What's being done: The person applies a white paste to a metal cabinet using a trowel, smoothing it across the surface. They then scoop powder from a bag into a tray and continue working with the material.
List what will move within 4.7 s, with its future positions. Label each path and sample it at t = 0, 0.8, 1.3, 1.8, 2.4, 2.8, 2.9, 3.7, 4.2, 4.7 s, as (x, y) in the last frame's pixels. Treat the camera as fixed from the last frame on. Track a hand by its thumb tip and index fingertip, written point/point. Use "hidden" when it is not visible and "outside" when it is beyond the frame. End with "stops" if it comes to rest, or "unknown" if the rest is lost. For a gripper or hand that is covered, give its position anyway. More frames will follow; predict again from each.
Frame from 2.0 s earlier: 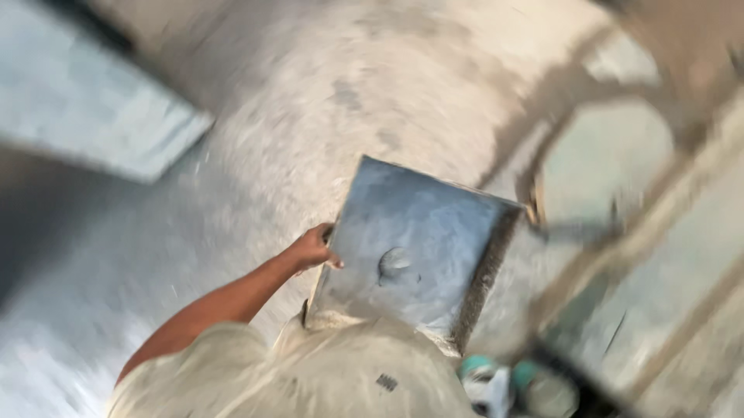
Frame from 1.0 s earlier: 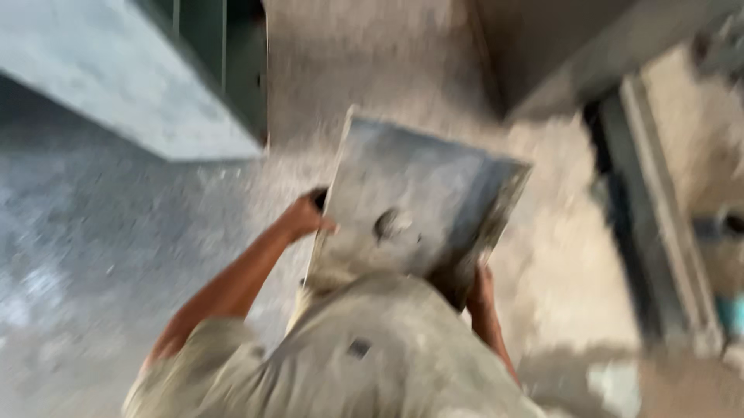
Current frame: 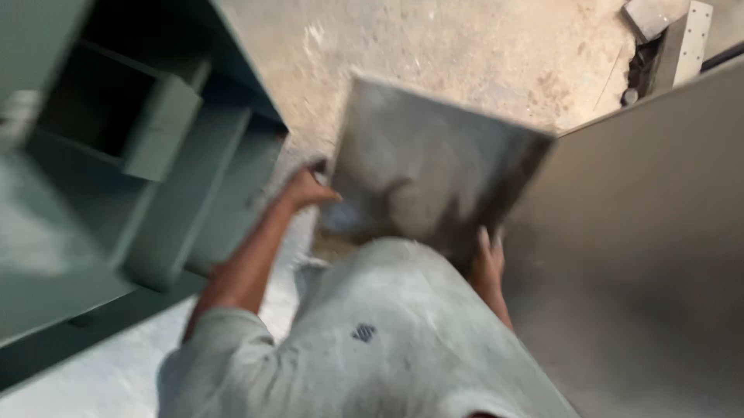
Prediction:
square metal tray: (424, 186) outside outside outside outside outside outside outside stops
left hand: (340, 201)/(332, 167) outside outside outside outside outside outside outside outside outside
right hand: (484, 231)/(489, 225) outside outside outside outside outside outside outside outside outside

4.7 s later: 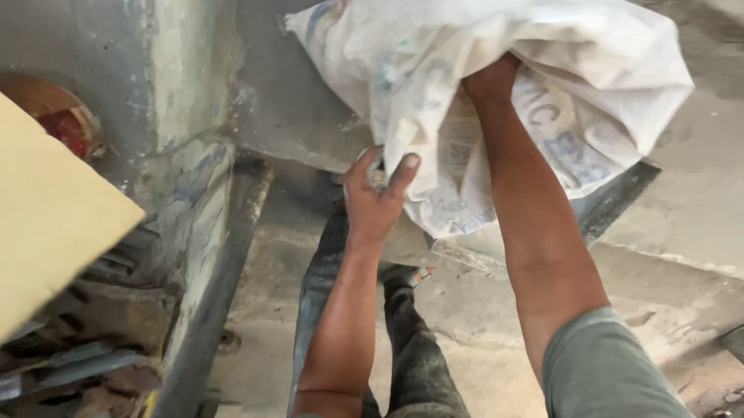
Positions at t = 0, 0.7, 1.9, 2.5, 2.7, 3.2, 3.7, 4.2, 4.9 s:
white woven powder sack: (482, 93) (485, 101) (483, 169) stops
left hand: (414, 162)/(399, 153) (420, 156)/(406, 147) (444, 309)/(437, 286) (430, 312)/(413, 301) (431, 312)/(414, 303) (442, 303)/(431, 268) (449, 288)/(430, 274) (446, 280)/(428, 271) (450, 279)/(431, 268)
right hand: (458, 26)/(468, 26) (392, 64)/(378, 66) (488, 118)/(457, 93) (616, 245)/(600, 225) (557, 206)/(540, 189) (545, 210)/(568, 203) (431, 82)/(433, 54) (382, 131)/(387, 106) (460, 70)/(434, 65)

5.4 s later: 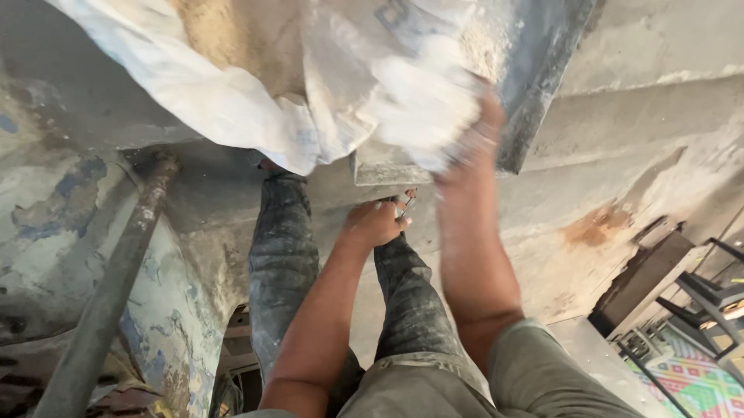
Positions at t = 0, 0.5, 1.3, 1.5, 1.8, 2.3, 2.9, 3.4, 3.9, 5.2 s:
square metal tray: (494, 64) (494, 64) (494, 64) (494, 64) (494, 64) (494, 64) (494, 64) (494, 64) (494, 64) (451, 88)
white woven powder sack: (273, 58) (273, 58) (228, 66) (183, 35) (286, 26) outside outside outside (288, 53) (271, 72)
left hand: (408, 222)/(400, 210) (394, 200)/(370, 197) (254, 113)/(236, 89) (198, 135)/(187, 118) (349, 142)/(340, 123) (360, 148)/(347, 131) (362, 137)/(347, 113) (364, 136)/(347, 111) (376, 156)/(353, 127) (349, 123)/(307, 102)
right hand: (470, 84)/(444, 63) (460, 85)/(475, 67) (485, 97)/(506, 97) (453, 119)/(481, 78) (483, 93)/(495, 71) outside (287, 74)/(285, 38) outside (519, 48)/(492, 36) (432, 140)/(449, 103)

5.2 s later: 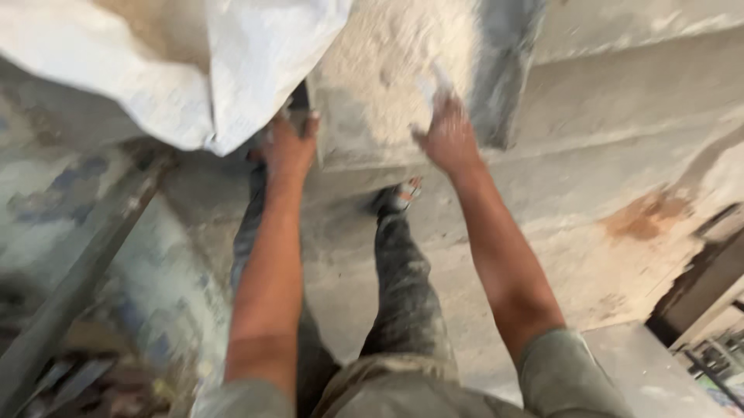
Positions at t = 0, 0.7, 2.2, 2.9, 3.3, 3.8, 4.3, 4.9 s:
left hand: (321, 112)/(281, 94) (400, 232)/(379, 230) (421, 223)/(403, 226) (408, 231)/(391, 234) (414, 227)/(393, 232) (416, 224)/(394, 227) (408, 231)/(389, 231) (405, 238)/(384, 242)
right hand: (414, 125)/(428, 83) (426, 48)/(433, 20) (368, 0)/outside (381, 102)/(397, 96) (425, 71)/(433, 59) (408, 6)/outside unknown

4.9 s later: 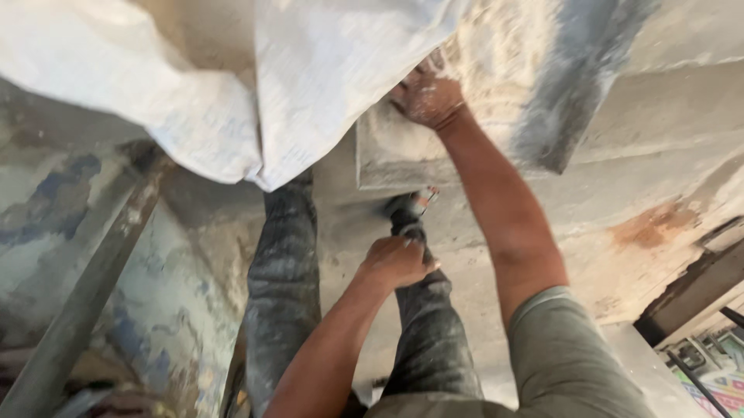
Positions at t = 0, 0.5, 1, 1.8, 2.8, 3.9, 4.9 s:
square metal tray: (477, 75) (477, 75) (477, 75) (477, 75) (562, 376) outside outside
left hand: (436, 264)/(410, 265) (437, 256)/(411, 256) (442, 243)/(417, 241) (364, 132)/(320, 104) (533, 340)/(497, 288) outside outside
right hand: (379, 93)/(364, 71) (471, 97)/(465, 89) (491, 0)/outside (498, 104)/(542, 56) (575, 399)/(587, 394) outside outside

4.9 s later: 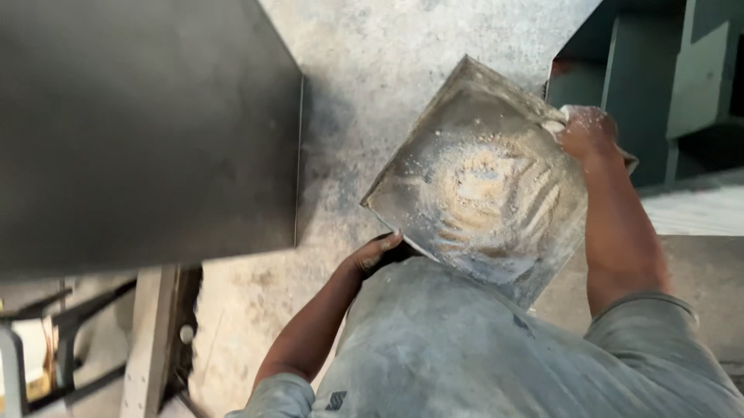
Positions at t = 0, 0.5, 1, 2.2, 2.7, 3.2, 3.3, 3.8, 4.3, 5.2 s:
square metal tray: (488, 186) (496, 16) outside outside outside outside outside outside hidden hidden
left hand: (399, 231)/(418, 240) (421, 42)/(431, 62) outside outside outside outside outside outside outside outside
right hand: (546, 128)/(558, 118) outside outside outside unknown

